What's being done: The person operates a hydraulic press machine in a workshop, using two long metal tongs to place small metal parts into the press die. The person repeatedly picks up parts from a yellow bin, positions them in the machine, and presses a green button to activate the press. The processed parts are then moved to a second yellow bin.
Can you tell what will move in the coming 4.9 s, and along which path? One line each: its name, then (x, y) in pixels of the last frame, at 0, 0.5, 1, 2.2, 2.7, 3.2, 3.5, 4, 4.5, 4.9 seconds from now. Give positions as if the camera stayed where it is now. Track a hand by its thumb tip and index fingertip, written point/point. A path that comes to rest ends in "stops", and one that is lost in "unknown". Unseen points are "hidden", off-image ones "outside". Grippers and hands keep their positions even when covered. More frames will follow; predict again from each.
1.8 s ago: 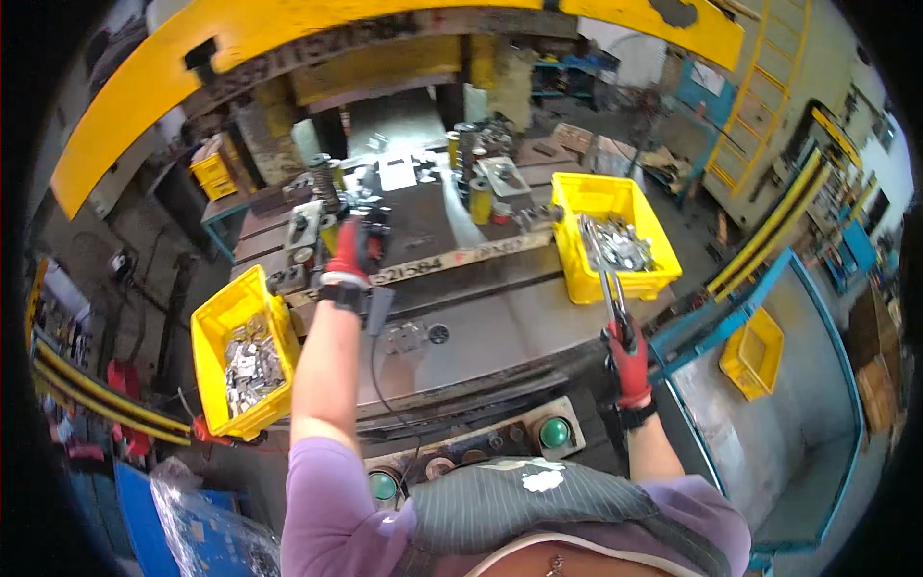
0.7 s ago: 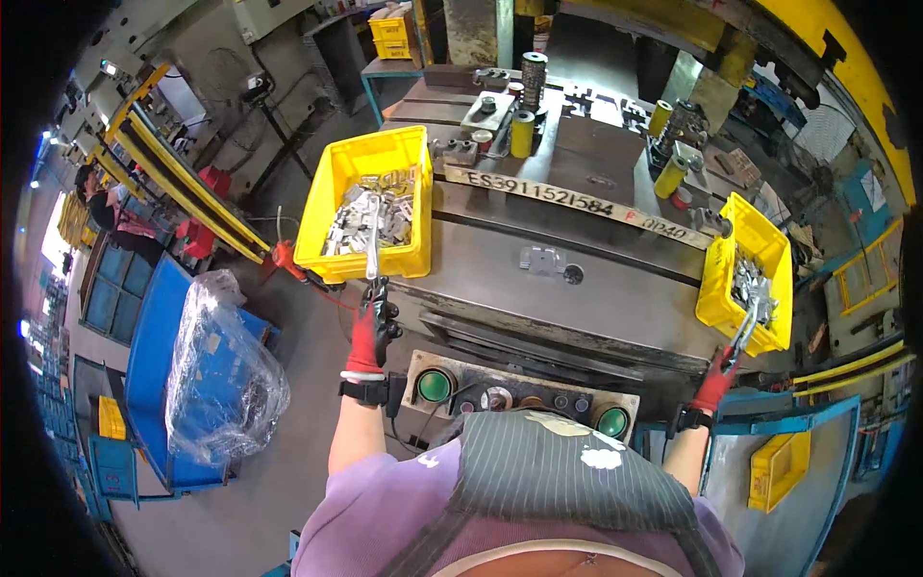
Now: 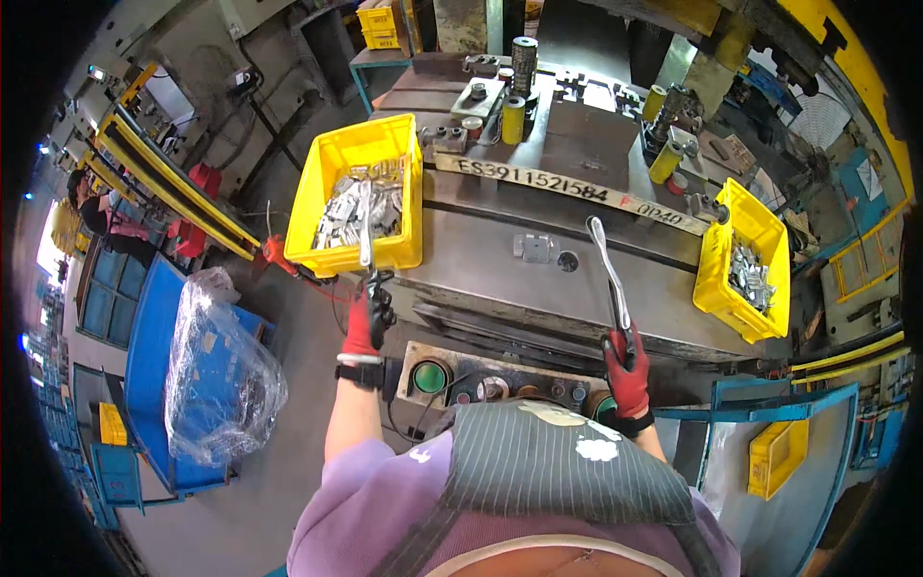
long metal tongs: (366, 238) (418, 219) (425, 232) (437, 230) (423, 233) (441, 235) (437, 234) (416, 232) (308, 312) (400, 342)
long metal tongs: (611, 278) (562, 280) (630, 120) (629, 115) (631, 94) (630, 108) (626, 119) (611, 113) (651, 333) (631, 397)
flat stamped metal blank: (535, 248) (533, 244) (600, 81) (589, 92) (600, 61) (591, 90) (588, 92) (590, 90) (598, 92) (598, 92)
left hand: (373, 281)/(388, 274) (417, 280)/(428, 269) (426, 288)/(435, 277) (437, 283)/(445, 274) (426, 289)/(431, 283) (438, 291)/(444, 283) (438, 290)/(445, 283) (422, 292)/(428, 282) (333, 346)/(337, 343) (412, 372)/(405, 371)
right hand: (608, 348)/(626, 321) (573, 340)/(587, 310) (635, 172)/(646, 155) (628, 143)/(636, 137) (638, 141)/(648, 132) (638, 132)/(643, 133) (628, 142)/(633, 140) (615, 124)/(609, 140) (644, 378)/(652, 367) (607, 422)/(613, 413)

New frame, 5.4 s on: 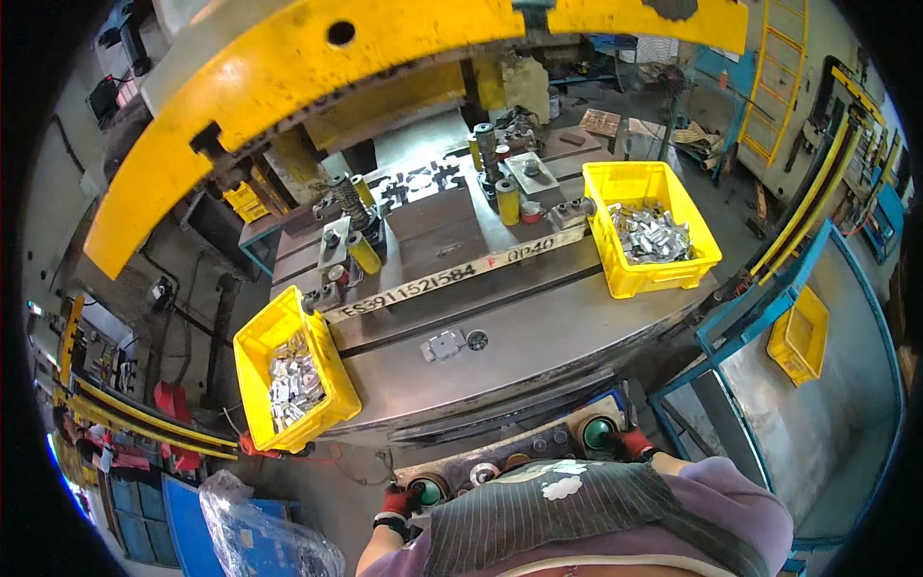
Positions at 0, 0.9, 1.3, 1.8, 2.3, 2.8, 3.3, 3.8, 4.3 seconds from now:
long metal tongs: (391, 473) (294, 510) (324, 423) (392, 277) (400, 202) (391, 330) (294, 425) (334, 378) (351, 394)
long metal tongs: (629, 407) (567, 299) (441, 193) (520, 192) (646, 317) (670, 272) (670, 264) (515, 337) (469, 263)
flat stamped metal blank: (443, 345) (443, 345) (443, 345) (443, 345) (443, 345) (443, 345) (443, 345) (443, 345) (423, 225)
small metal bracket: hidden hidden (417, 180) (489, 139) (624, 271) (665, 228) hidden hidden hidden
small metal bracket: hidden hidden (397, 196) (397, 196) (416, 163) (407, 271) (243, 398) hidden hidden
left hand: (418, 487)/(412, 486) (328, 503)/(329, 498) (357, 457)/(358, 453) (389, 317)/(391, 302) (394, 216)/(404, 219) (395, 383)/(402, 389) (311, 456)/(311, 446) (359, 420)/(364, 404) (376, 436)/(382, 422)
right hand: (607, 434)/(608, 437) (598, 369)/(606, 348) (467, 231)/(468, 206) (537, 248)/(532, 236) (654, 374)/(657, 356) (660, 304)/(672, 290) (657, 303)/(664, 295) (560, 388)/(558, 359) (507, 324)/(511, 292)

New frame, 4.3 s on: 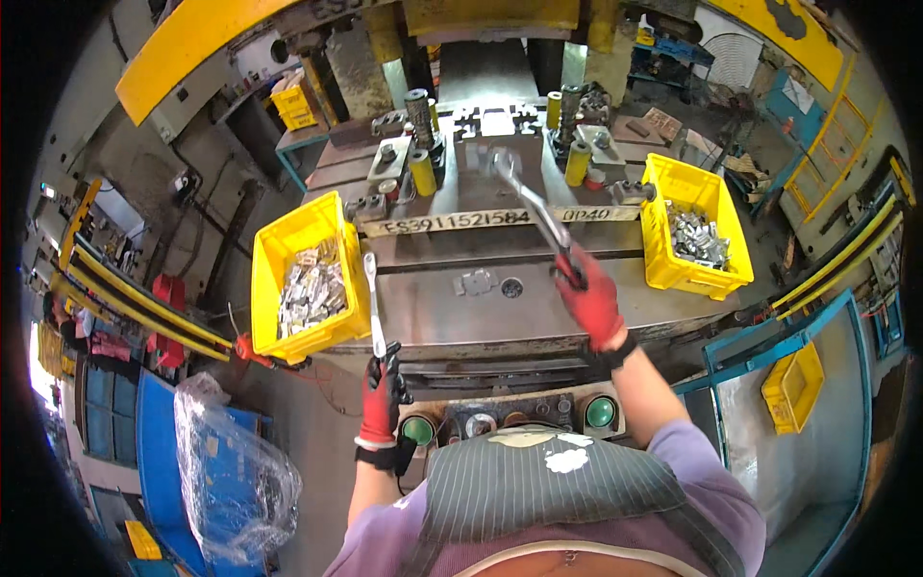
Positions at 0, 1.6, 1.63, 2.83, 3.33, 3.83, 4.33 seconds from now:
long metal tongs: (375, 312) (385, 312) (385, 312) (398, 314) (402, 313) (395, 313) (296, 389)
long metal tongs: (537, 206) (518, 129) (519, 125) (490, 128) (496, 139) (506, 138) (629, 289)
flat stamped metal blank: (493, 160) (505, 101) (506, 99) (497, 117) stops
left hand: (390, 360)/(399, 348) (400, 359)/(408, 348) (400, 359)/(408, 348) (410, 365)/(416, 354) (415, 362)/(421, 352) (407, 362)/(415, 351) (328, 421)/(329, 416)
right hand: (558, 275)/(569, 246) (510, 174)/(526, 154) (511, 173)/(527, 153) (460, 168)/(480, 148) (479, 177)/(497, 161) (514, 147)/(511, 159) (623, 343)/(629, 327)

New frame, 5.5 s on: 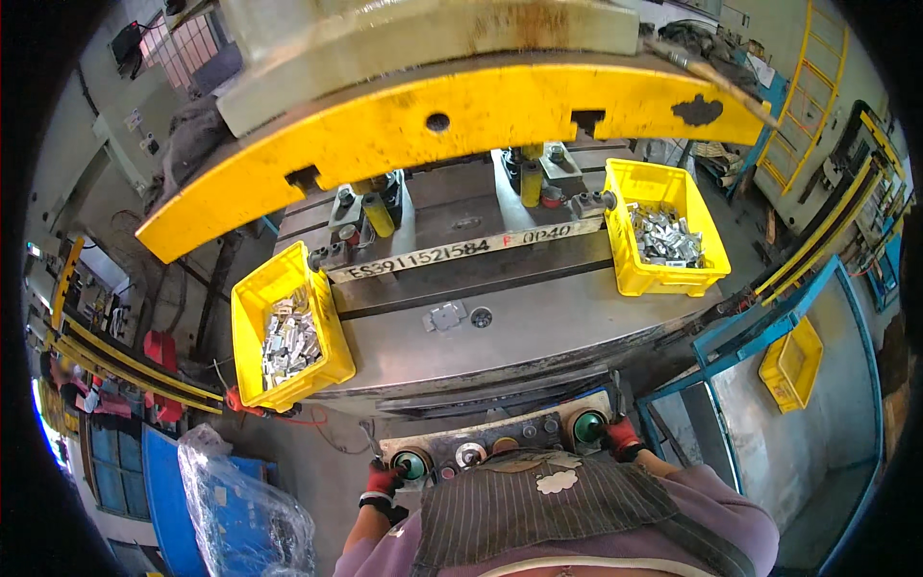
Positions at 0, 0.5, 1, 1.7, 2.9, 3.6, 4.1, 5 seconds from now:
long metal tongs: (372, 440) (320, 481) (314, 381) (424, 176) (255, 357) (359, 330) (356, 346) (345, 343)
long metal tongs: (617, 397) (641, 343) (470, 163) (612, 255) (686, 282) (477, 332) (475, 172) (458, 169)
flat stamped metal blank: (446, 316) (446, 316) (446, 316) (446, 316) (446, 316) (439, 319) (445, 137) (443, 149)
small metal bracket: hidden hidden (445, 148) (591, 202) (685, 240) hidden hidden hidden
small metal bracket: hidden hidden (422, 158) (425, 155) (215, 309) hidden hidden hidden
left hand: (402, 467)/(394, 461) (338, 484)/(337, 480) (345, 417)/(349, 408) (422, 198)/(422, 194) (290, 401)/(296, 401) (377, 380)/(377, 365) (376, 396)/(370, 378) (369, 397)/(367, 382)
right hand: (595, 428)/(602, 415) (620, 394)/(631, 377) (479, 199)/(488, 179) (613, 324)/(622, 301) (664, 317)/(672, 311) (512, 384)/(514, 355) (493, 241)/(504, 210) (467, 177)/(465, 185)

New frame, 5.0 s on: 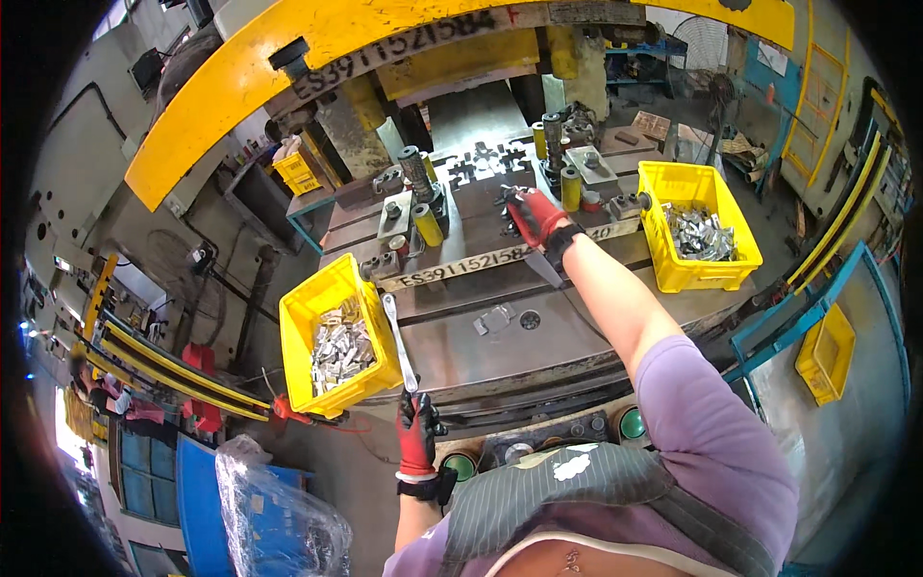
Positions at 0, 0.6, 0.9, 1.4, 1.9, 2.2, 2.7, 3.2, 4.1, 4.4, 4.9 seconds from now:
long metal tongs: (399, 348) (381, 483) (423, 451) (423, 445) (424, 454) (359, 480) (379, 384) (473, 189) (454, 293) (324, 345) (367, 362)
long metal tongs: (502, 179) (685, 393) (657, 395) (659, 392) (660, 398) (680, 322) (504, 170) (586, 229) (711, 271) (722, 275) (652, 279)
small metal bracket: hidden hidden hidden hidden hidden hidden (485, 158) (560, 184) (708, 234) hidden hidden
small metal bracket: hidden hidden hidden hidden hidden hidden (469, 169) (469, 169) (460, 241) (291, 292) hidden
left hand: (424, 398)/(421, 385) (394, 485)/(398, 481) (451, 468)/(447, 471) (451, 465)/(442, 462) (450, 467)/(446, 469) (378, 487)/(382, 483) (402, 423)/(408, 421) (473, 223)/(469, 215) (454, 347)/(459, 343) (360, 397)/(363, 387) (393, 407)/(399, 392)
right hand: (511, 186)/(509, 193) (666, 433)/(674, 424) (637, 424)/(648, 416) (642, 423)/(649, 413) (646, 424)/(648, 420) (666, 376)/(673, 362) (519, 203)/(527, 187) (606, 287)/(603, 272) (704, 301)/(716, 285) (714, 308)/(717, 299) (655, 338)/(659, 323)

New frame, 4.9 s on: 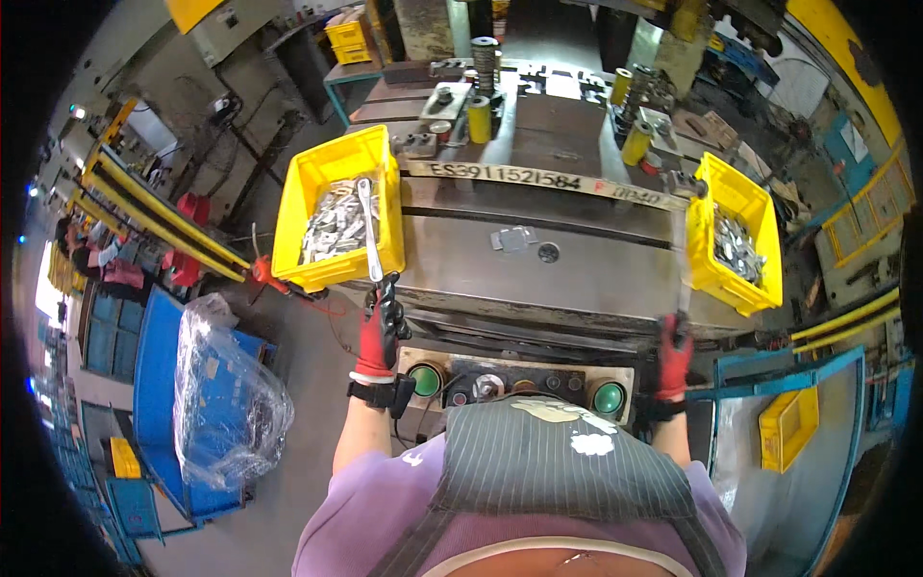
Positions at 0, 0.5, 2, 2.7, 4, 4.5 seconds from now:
long metal tongs: (371, 238) (425, 236) (436, 253) (282, 324) (390, 352) (291, 355)
long metal tongs: (682, 267) (551, 228) (579, 101) (656, 297) (637, 374) (652, 257)
flat stamped metal blank: (513, 238) (519, 186) (564, 82) stops
left hand: (383, 294)/(394, 281) (431, 295)/(435, 280) (434, 307)/(441, 294) (312, 360)/(311, 355) (410, 380)/(405, 376) (325, 363)/(324, 359)
right hand: (663, 324)/(671, 312) (563, 299)/(580, 264) (583, 112)/(575, 124) (647, 346)/(655, 337) (611, 398)/(620, 397) (642, 324)/(661, 305)

